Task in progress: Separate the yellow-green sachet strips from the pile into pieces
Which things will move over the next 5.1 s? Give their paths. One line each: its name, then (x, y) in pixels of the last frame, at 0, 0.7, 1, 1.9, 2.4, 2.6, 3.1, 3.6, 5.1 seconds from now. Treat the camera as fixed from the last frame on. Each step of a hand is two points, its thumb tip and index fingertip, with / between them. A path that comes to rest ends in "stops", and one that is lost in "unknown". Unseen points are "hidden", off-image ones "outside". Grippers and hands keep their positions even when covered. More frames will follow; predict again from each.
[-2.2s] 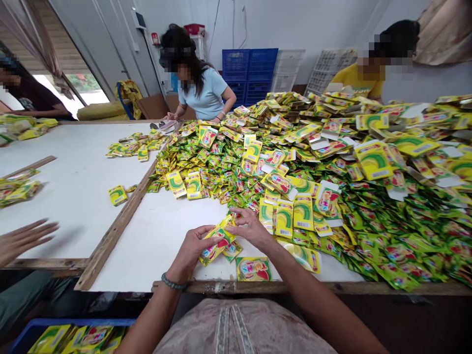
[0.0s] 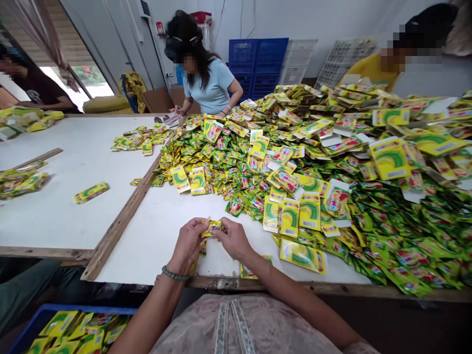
yellow-green candy box: (232, 243) (232, 243) (232, 243) (232, 239) (226, 228) (221, 223) (226, 232) (225, 234) (102, 188)
bunch of yellow-green sachets: (211, 229) (211, 220) (216, 214) (255, 227) (242, 231) (239, 231) (241, 213) (238, 215) hidden
left hand: (212, 221)/(209, 222) (209, 211)/(208, 219) (206, 209)/(205, 219) (224, 233)/(213, 244) (224, 220)/(215, 218) (225, 222)/(221, 218) (225, 230)/(226, 227) (227, 233)/(229, 226) (171, 208)/(165, 209)
right hand: (212, 230)/(215, 232) (231, 212)/(235, 207) (219, 210)/(231, 215) (253, 224)/(251, 220) (237, 230)/(233, 225) (238, 226)/(235, 223) (239, 212)/(236, 208) (233, 217)/(233, 215) (224, 200)/(223, 203)

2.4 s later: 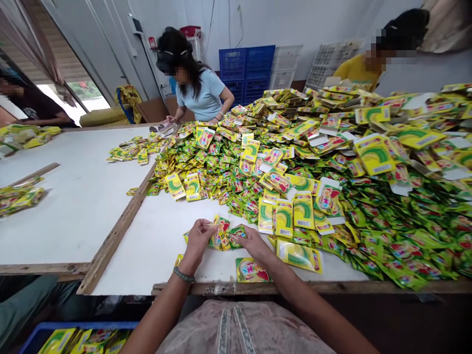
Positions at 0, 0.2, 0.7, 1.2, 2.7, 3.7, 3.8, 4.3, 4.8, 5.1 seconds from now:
yellow-green candy box: (220, 233) (215, 228) (219, 237) (219, 238) (99, 200) (89, 196) stops
bunch of yellow-green sachets: (237, 235) (234, 236) (235, 217) (232, 219) hidden hidden hidden hidden hidden hidden
bunch of yellow-green sachets: hidden hidden hidden hidden hidden (251, 225) (251, 226) (232, 223) (231, 229) (226, 227)
left hand: (219, 225)/(211, 223) (219, 227)/(216, 223) (219, 235)/(221, 232) (221, 237)/(224, 231) (167, 216)/(161, 218) (234, 202)/(225, 202) (236, 203)/(228, 200) (215, 212)/(218, 209) (217, 221)/(209, 219) (227, 230)/(227, 225)
right hand: (231, 234)/(228, 230) (232, 230)/(230, 228) (233, 216)/(230, 212) (227, 221)/(228, 219) (219, 205)/(219, 208) (254, 225)/(250, 217) (253, 228)/(252, 221) (234, 221)/(231, 217) (232, 225)/(232, 227) (231, 221)/(233, 227)

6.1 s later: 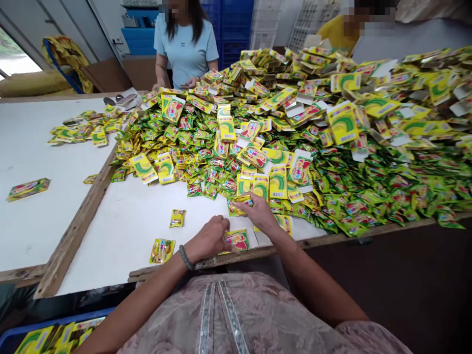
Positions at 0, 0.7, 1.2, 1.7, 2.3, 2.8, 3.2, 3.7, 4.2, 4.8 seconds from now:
yellow-green candy box: (233, 241) (211, 221) (206, 221) (195, 224) (176, 229) (57, 203) (20, 200) stops
small yellow sachet: (177, 218) (177, 218) (177, 218) (177, 218) (177, 218) (177, 218) (180, 213) (188, 219) (197, 217) (232, 202)
bunch of yellow-green sachets: (239, 205) (235, 203) (219, 202) hidden hidden hidden hidden hidden hidden hidden
left hand: (233, 247)/(227, 232) (211, 219)/(210, 215) (205, 220)/(205, 213) (196, 214)/(195, 210) (175, 218)/(175, 214) (122, 198)/(109, 201) (183, 214)/(175, 213) (187, 222)/(186, 215) (190, 214)/(191, 211) (220, 198)/(215, 201)
right hand: (236, 202)/(239, 198) (234, 203)/(235, 197) (217, 207)/(215, 200) (209, 210)/(205, 207) (177, 221)/(180, 200) (197, 201)/(186, 193) (199, 203)/(198, 201) (192, 211)/(195, 211) (199, 213)/(200, 206) (233, 201)/(233, 199)

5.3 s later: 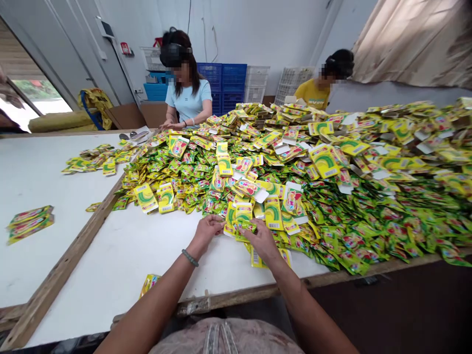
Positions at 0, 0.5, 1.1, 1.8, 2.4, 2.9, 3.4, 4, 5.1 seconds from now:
yellow-green candy box: (232, 220) (177, 244) (184, 262) (182, 271) (180, 267) (172, 262) outside outside outside
small yellow sachet: (244, 232) (182, 259) (190, 238) (189, 247) hidden hidden hidden hidden hidden
bunch of yellow-green sachets: hidden hidden hidden hidden hidden hidden hidden (185, 210) (170, 222)
left hand: (227, 222)/(220, 220) (186, 242)/(188, 237) (195, 264)/(194, 250) (197, 267)/(196, 257) (193, 264)/(194, 256) (185, 259)/(185, 257) (111, 213)/(108, 216) (180, 210)/(170, 213) (163, 227)/(163, 228)
right hand: (240, 228)/(242, 222) (181, 263)/(177, 257) (193, 244)/(189, 237) (191, 248)/(196, 245) (193, 243)/(193, 247) (175, 251)/(176, 247) (188, 198)/(190, 192) (189, 205)/(190, 205) unknown

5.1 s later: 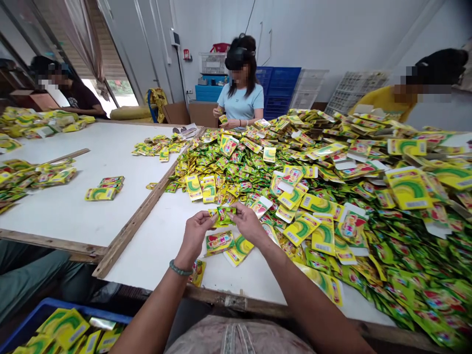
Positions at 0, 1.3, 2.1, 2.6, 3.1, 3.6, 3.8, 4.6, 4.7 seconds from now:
yellow-green candy box: (219, 242) (223, 240) (209, 231) (219, 239) (216, 245) (216, 244) (212, 246) (117, 202) (106, 198)
bunch of yellow-green sachets: (223, 214) (238, 223) (231, 211) (231, 223) (228, 227) hidden hidden hidden hidden
left hand: (217, 217)/(214, 218) (217, 250)/(222, 227) (215, 234)/(204, 226) (221, 238)/(218, 233) (222, 237)/(222, 229) (221, 242)/(221, 230) (220, 242)/(220, 230) unknown

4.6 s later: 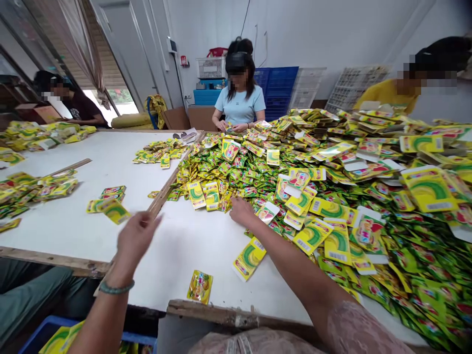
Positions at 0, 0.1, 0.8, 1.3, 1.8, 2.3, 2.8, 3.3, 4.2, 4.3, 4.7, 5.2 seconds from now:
yellow-green candy box: (115, 218) (104, 213) stops
yellow-green candy box: (250, 258) (250, 258) (250, 258) (250, 258) (250, 258) (259, 258) (241, 263) (244, 281) (243, 292) (242, 292) (238, 298) (188, 266)
yellow-green candy box: (266, 213) (266, 213) (266, 213) (266, 213) (266, 213) (266, 213) (266, 213) (266, 213) (266, 213) (266, 213) (266, 213) (256, 223)
yellow sachet strip: (200, 287) (200, 287) (203, 248) stops
bunch of yellow-green sachets: hidden hidden (237, 225) (251, 237) (245, 255) (286, 249) (253, 266) (254, 241) (243, 259) hidden hidden hidden
right hand: (233, 210)/(230, 203) (233, 215)/(229, 207) (239, 225)/(239, 219) (257, 240)/(258, 237) (252, 257)/(252, 254) (283, 243)/(280, 240) (255, 273)/(249, 262) (259, 241)/(255, 236) (243, 260)/(239, 252) (245, 260)/(239, 256) (232, 272)/(224, 252) (249, 224)/(253, 207)

